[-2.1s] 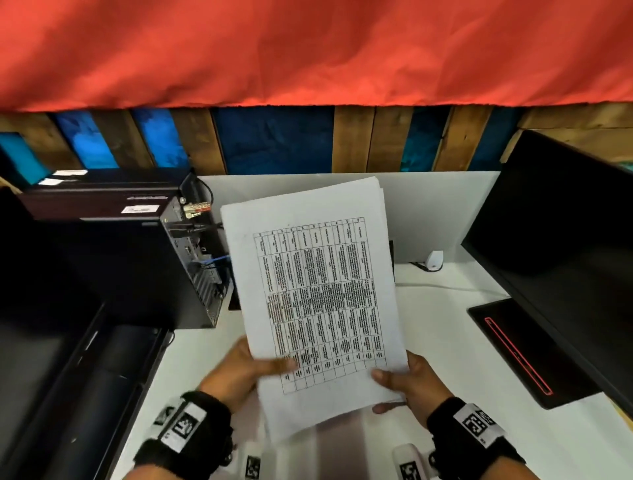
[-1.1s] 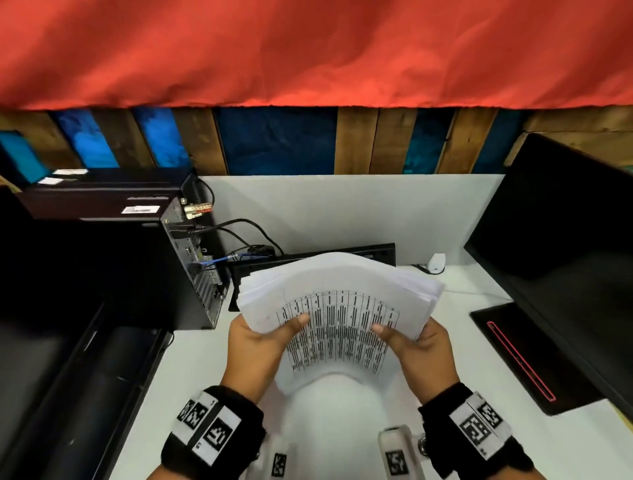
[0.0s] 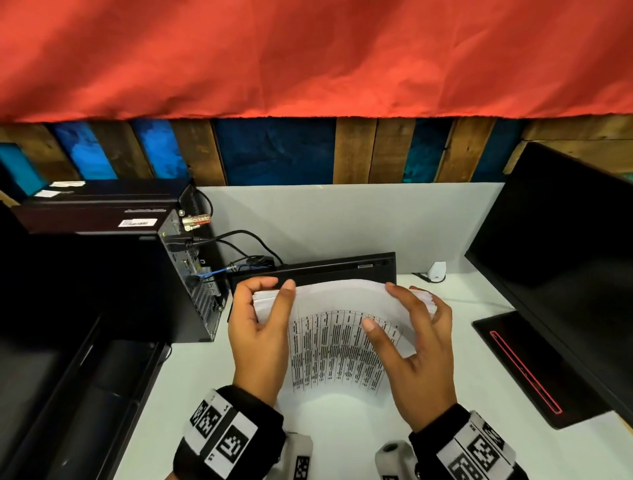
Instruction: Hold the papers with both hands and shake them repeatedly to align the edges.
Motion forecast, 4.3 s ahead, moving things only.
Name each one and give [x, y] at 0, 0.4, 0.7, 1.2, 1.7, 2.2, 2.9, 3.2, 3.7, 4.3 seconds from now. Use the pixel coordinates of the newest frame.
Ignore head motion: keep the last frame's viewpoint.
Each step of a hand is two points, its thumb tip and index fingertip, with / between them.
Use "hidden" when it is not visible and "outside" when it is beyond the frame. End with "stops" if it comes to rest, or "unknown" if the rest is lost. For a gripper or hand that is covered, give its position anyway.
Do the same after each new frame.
left hand: [282, 284]/[276, 282] [266, 287]/[273, 286] [269, 305]/[276, 297] [303, 315]/[277, 289] [318, 316]/[315, 295] [299, 320]/[289, 289] [291, 350]/[289, 320] [289, 355]/[290, 330] [286, 343]/[279, 313] [294, 392]/[291, 375]
right hand: [369, 324]/[386, 290] [373, 319]/[397, 287] [397, 324]/[413, 289] [372, 331]/[426, 284] [367, 327]/[379, 294] [376, 327]/[401, 293] [371, 357]/[387, 328] [364, 358]/[373, 340] [369, 350]/[375, 335] [351, 396]/[366, 375]

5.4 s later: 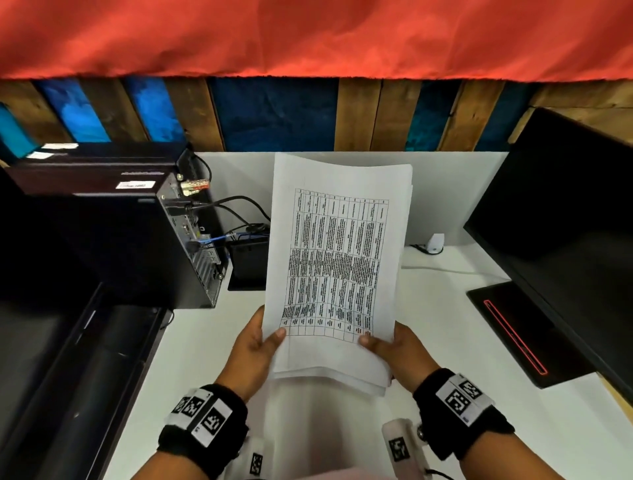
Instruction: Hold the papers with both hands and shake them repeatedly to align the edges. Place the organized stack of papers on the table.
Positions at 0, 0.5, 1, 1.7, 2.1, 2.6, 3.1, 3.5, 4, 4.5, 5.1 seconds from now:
stack of printed white papers: [335, 269] [334, 297] [338, 320] [323, 313] [333, 321] [327, 329] [328, 327] [327, 326] [329, 327] [328, 320] [331, 334]
left hand: [282, 329]/[286, 302] [287, 350]/[284, 321] [300, 310]/[275, 274] [278, 296]/[264, 282] [268, 326]/[267, 313] [272, 335]/[265, 317] [271, 314]/[249, 295] [250, 297]/[248, 297] [260, 333]/[251, 304] [252, 332]/[252, 327] [250, 333]/[256, 323]
right hand: [361, 335]/[359, 327] [359, 358]/[362, 342] [365, 341]/[372, 314] [382, 344]/[383, 346] [423, 312]/[432, 288] [387, 337]/[399, 315] [396, 324]/[429, 285] [394, 320]/[398, 295] [386, 338]/[410, 310] [399, 329]/[401, 314] [398, 337]/[402, 324]

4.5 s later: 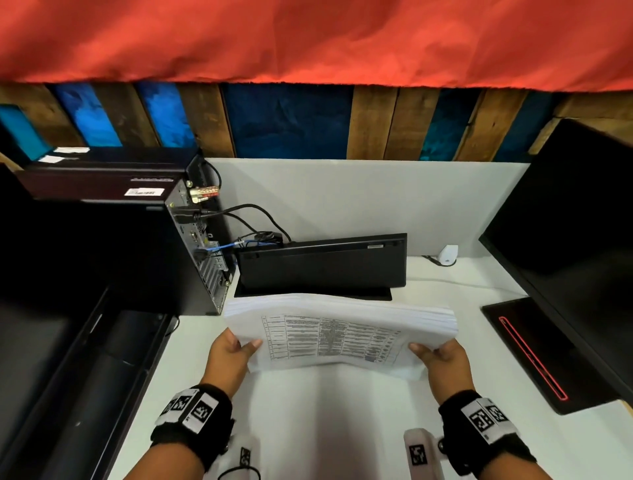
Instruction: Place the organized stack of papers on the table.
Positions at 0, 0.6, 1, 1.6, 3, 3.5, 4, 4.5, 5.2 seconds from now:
stack of printed white papers: [336, 335] [339, 350] [339, 351] [332, 362] [333, 307] [332, 323] [330, 333] [329, 339] [327, 338]
left hand: [257, 344]/[257, 339] [255, 345]/[262, 336] [261, 343]/[263, 333] [259, 354]/[261, 334] [280, 323]/[277, 311] [280, 320]/[268, 307] [252, 301]/[254, 310] [248, 300]/[241, 296] [248, 302]/[243, 303]
right hand: [410, 347]/[413, 331] [409, 355]/[414, 342] [410, 353]/[415, 340] [398, 390]/[400, 354] [389, 340]/[396, 331] [393, 340]/[409, 311] [394, 345]/[404, 315] [394, 348]/[410, 312] [390, 348]/[408, 311]

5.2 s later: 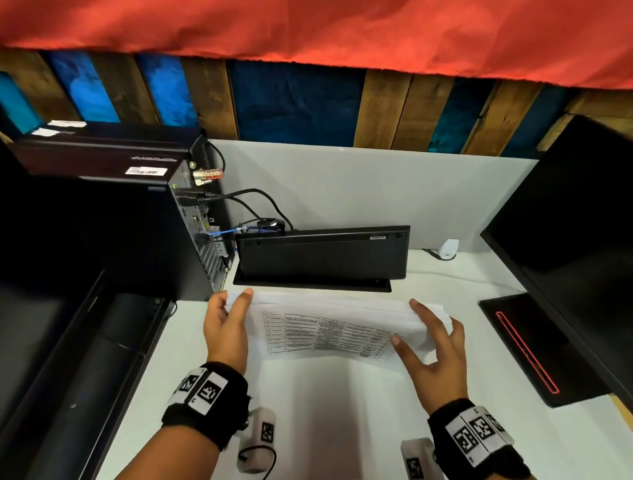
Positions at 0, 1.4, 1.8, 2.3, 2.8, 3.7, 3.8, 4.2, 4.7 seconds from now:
stack of printed white papers: [331, 328] [337, 330] [333, 330] [319, 320] [353, 301] [356, 320] [352, 321] [352, 319] [364, 304]
left hand: [251, 289]/[246, 289] [276, 327]/[272, 310] [276, 324]/[273, 306] [268, 308]/[230, 270] [301, 305]/[297, 279] [304, 297]/[284, 248] [297, 307]/[270, 251] [294, 320]/[297, 286] [314, 324]/[307, 307]
right hand: [393, 339]/[413, 303] [348, 335]/[342, 297] [391, 333]/[418, 296] [368, 300]/[360, 297] [391, 321]/[399, 295] [395, 302]/[424, 261] [397, 299]/[451, 258] [388, 309]/[415, 289] [407, 327]/[413, 317]

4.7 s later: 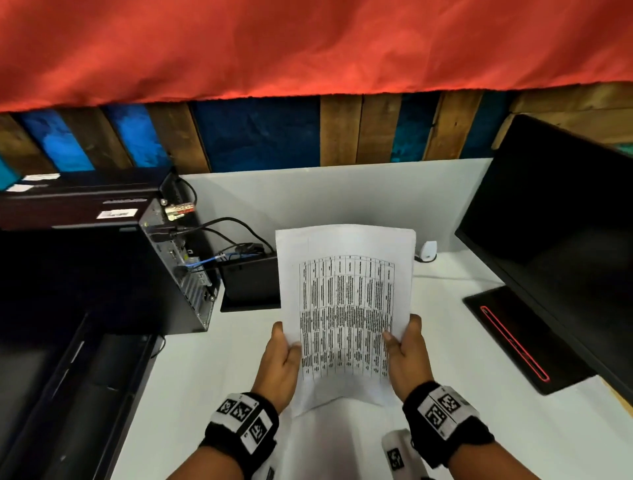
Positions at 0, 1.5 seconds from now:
stack of printed white papers: [344, 316] [436, 386]
left hand: [297, 342]/[290, 325] [402, 427]/[389, 382]
right hand: [387, 333]/[392, 322] [484, 395]/[499, 389]

